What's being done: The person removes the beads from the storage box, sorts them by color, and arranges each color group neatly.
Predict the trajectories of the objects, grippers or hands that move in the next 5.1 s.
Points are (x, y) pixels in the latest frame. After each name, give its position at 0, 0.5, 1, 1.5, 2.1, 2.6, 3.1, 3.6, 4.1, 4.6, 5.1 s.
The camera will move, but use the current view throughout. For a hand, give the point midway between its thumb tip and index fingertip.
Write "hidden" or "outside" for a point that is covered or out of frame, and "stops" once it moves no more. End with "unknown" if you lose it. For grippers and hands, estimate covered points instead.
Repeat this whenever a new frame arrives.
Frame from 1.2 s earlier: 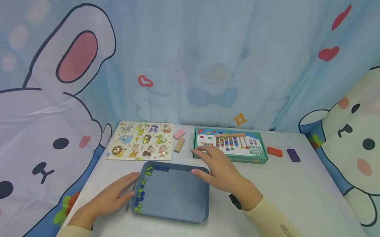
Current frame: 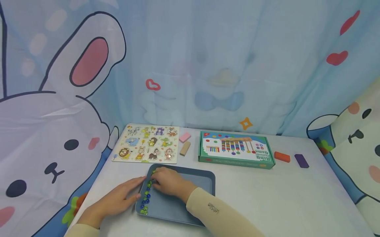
pale green glass marble: (149, 185) (149, 183) (151, 182) (152, 178) (178, 163) (210, 163) (226, 177) (229, 185) stops
right hand: (157, 183) (156, 185) (157, 184) (158, 179) (183, 166) (216, 165) (231, 179) (235, 186) (235, 185) (228, 174) (207, 165)

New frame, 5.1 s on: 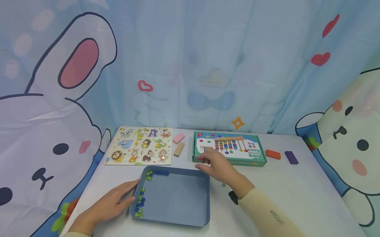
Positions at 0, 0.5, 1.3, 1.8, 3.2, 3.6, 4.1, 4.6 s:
green glass marble: (143, 190) (143, 190) (143, 190) (142, 189) (160, 169) (178, 162) (207, 161) (224, 172)
right hand: (201, 164) (175, 166) (151, 186) (148, 190) (166, 171) (184, 165) (212, 164) (230, 175)

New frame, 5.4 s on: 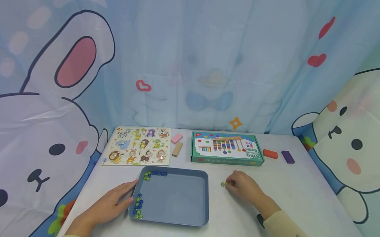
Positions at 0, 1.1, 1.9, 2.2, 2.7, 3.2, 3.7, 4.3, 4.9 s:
blue glass marble: (139, 199) (139, 199) (139, 199) (139, 199) (139, 199) (138, 202) (141, 199) (153, 183) (183, 175)
right hand: (232, 186) (218, 170) (170, 175) (159, 184) (146, 200) (145, 204) (148, 202) (157, 186) (186, 177)

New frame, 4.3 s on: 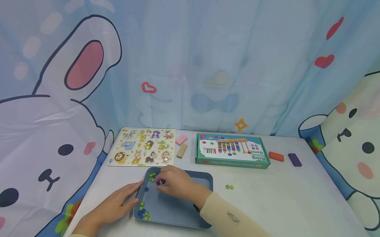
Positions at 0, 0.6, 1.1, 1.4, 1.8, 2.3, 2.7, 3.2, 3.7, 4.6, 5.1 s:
blue glass marble: (158, 184) (187, 176) (213, 184) (221, 192) (228, 199) (229, 201) stops
right hand: (161, 187) (191, 179) (217, 186) (224, 194) (231, 202) (233, 204) (232, 190) (205, 178) (169, 184) (149, 211) (149, 216)

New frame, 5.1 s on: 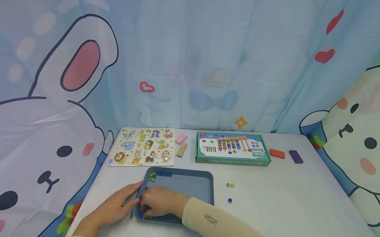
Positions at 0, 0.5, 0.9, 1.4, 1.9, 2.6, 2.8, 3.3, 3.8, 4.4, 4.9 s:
blue glass marble: (144, 212) (145, 213) (148, 207) (166, 186) (194, 175) (228, 187) (232, 192) (236, 198) stops
right hand: (150, 216) (153, 216) (154, 208) (170, 189) (197, 178) (232, 189) (237, 194) (240, 202) (239, 203) (232, 185) (192, 178)

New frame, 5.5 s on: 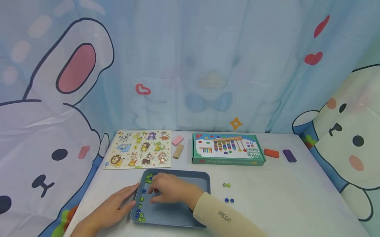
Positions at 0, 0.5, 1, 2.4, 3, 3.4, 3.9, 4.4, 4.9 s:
green glass marble: (141, 215) (141, 215) (142, 215) (153, 197) (185, 178) (211, 172) (231, 179) (233, 184) (233, 185)
right hand: (155, 199) (150, 213) (150, 218) (159, 198) (190, 180) (216, 174) (236, 181) (239, 186) (239, 182)

